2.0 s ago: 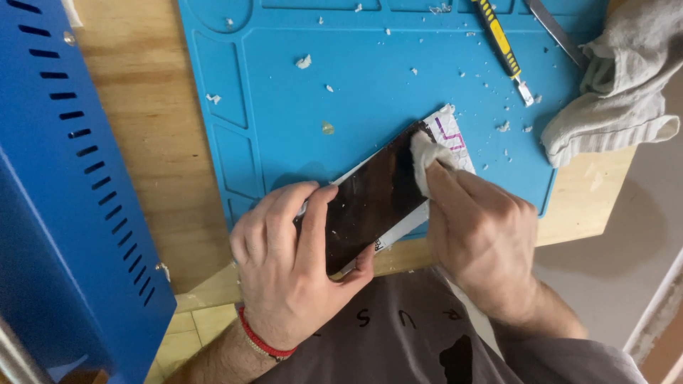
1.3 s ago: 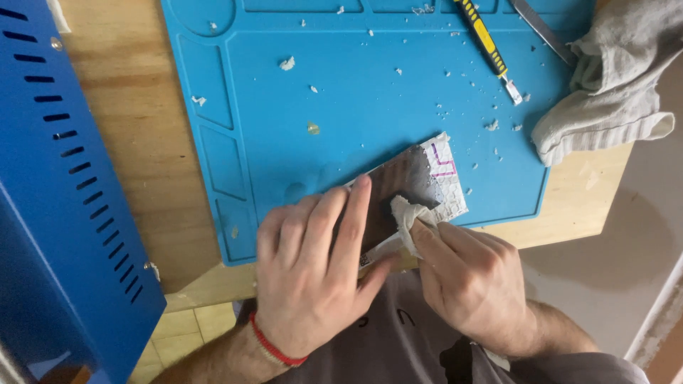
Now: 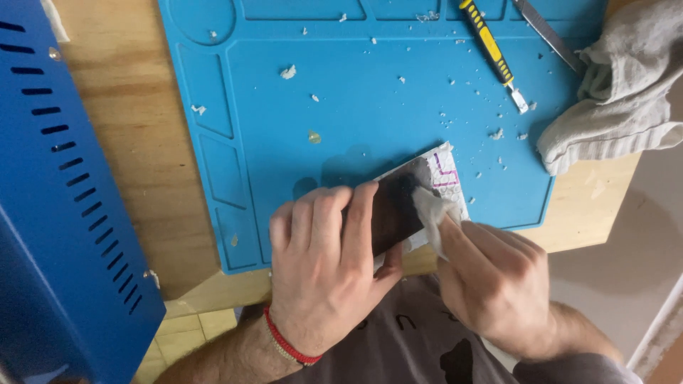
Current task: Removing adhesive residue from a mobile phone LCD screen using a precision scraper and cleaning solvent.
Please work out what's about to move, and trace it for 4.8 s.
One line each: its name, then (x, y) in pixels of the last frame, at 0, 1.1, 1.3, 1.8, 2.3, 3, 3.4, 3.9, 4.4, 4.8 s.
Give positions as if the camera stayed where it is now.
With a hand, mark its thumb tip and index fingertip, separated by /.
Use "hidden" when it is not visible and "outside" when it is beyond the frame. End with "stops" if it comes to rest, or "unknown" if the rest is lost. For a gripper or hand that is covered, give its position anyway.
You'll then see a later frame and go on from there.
black phone LCD screen: (363, 222) (378, 224) (378, 249) (384, 340) (338, 210) (412, 202) (410, 198) (354, 201) stops
small white wiping cloth: (435, 215) (517, 218) (458, 195) hidden hidden (621, 253) (636, 265) (444, 216) (449, 214) (452, 212)
white printed paper pad: (393, 215) (393, 215) (420, 242) hidden hidden hidden hidden hidden hidden hidden
left hand: (404, 236)/(368, 186) (406, 240)/(381, 186) (405, 262)/(368, 207) (419, 366)/(346, 287) (367, 231)/(338, 170) (442, 244)/(389, 175) (421, 228)/(397, 164) (411, 210)/(409, 147) stops
right hand: (461, 248)/(432, 217) (457, 259)/(514, 228) (434, 258)/(455, 181) unknown

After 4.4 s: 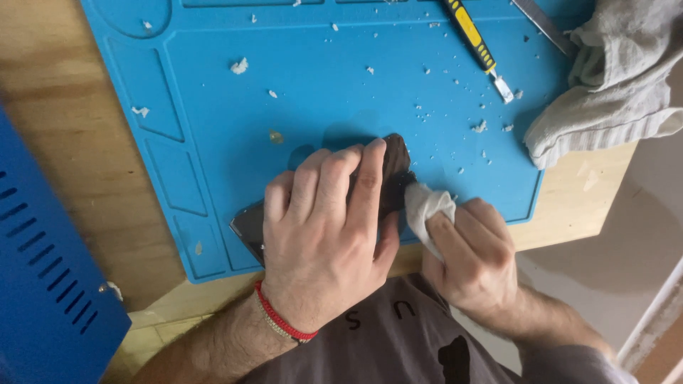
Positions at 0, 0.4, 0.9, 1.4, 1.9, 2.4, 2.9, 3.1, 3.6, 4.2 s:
black phone LCD screen: (326, 203) (324, 199) (322, 201) (321, 203) (320, 203) (319, 204) (320, 205) (320, 207) (319, 209) (313, 209)
small white wiping cloth: (429, 212) (432, 210) (438, 209) (425, 200) (422, 192) (418, 175) (402, 202) (405, 171) (381, 178) (394, 190)
left hand: (383, 209)/(377, 141) (383, 207)/(375, 141) (380, 207)/(373, 141) (377, 206)/(374, 141) (377, 202)/(376, 141) (375, 205)/(373, 143) (364, 197)/(364, 144) (364, 221)/(342, 158) (356, 217)/(344, 160) (342, 214)/(331, 147)
right hand: (444, 215)/(434, 224) (443, 216)/(429, 214) (444, 213)/(435, 219) (437, 213)/(434, 229) (447, 214)/(433, 225) (441, 193)/(441, 213) (425, 210)/(429, 226) (439, 193)/(426, 209) (409, 194)/(401, 195) (416, 222)/(397, 220)

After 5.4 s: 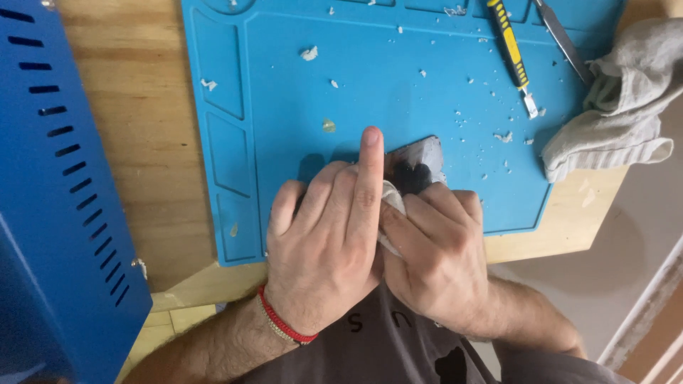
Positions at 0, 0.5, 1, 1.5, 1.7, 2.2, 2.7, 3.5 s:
black phone LCD screen: (359, 197) (349, 207) (348, 206) (342, 210) (341, 207) (363, 204) (376, 203) (397, 213)
small white wiping cloth: (392, 211) (454, 216) (395, 205) (390, 181) (336, 234) (400, 182) (536, 138) outside
left hand: (383, 205)/(370, 135) (348, 246)/(291, 169) (336, 251)/(292, 177) (335, 253)/(294, 179) (338, 266)/(288, 180) (323, 256)/(280, 182) (333, 257)/(283, 179) (341, 260)/(294, 177)
right hand: (428, 226)/(407, 212) (434, 260)/(441, 252) (346, 311)/(382, 222) (353, 291)/(397, 195) (327, 312)/(351, 236) (426, 196)/(418, 197) (497, 163)/(499, 158) (663, 129)/outside

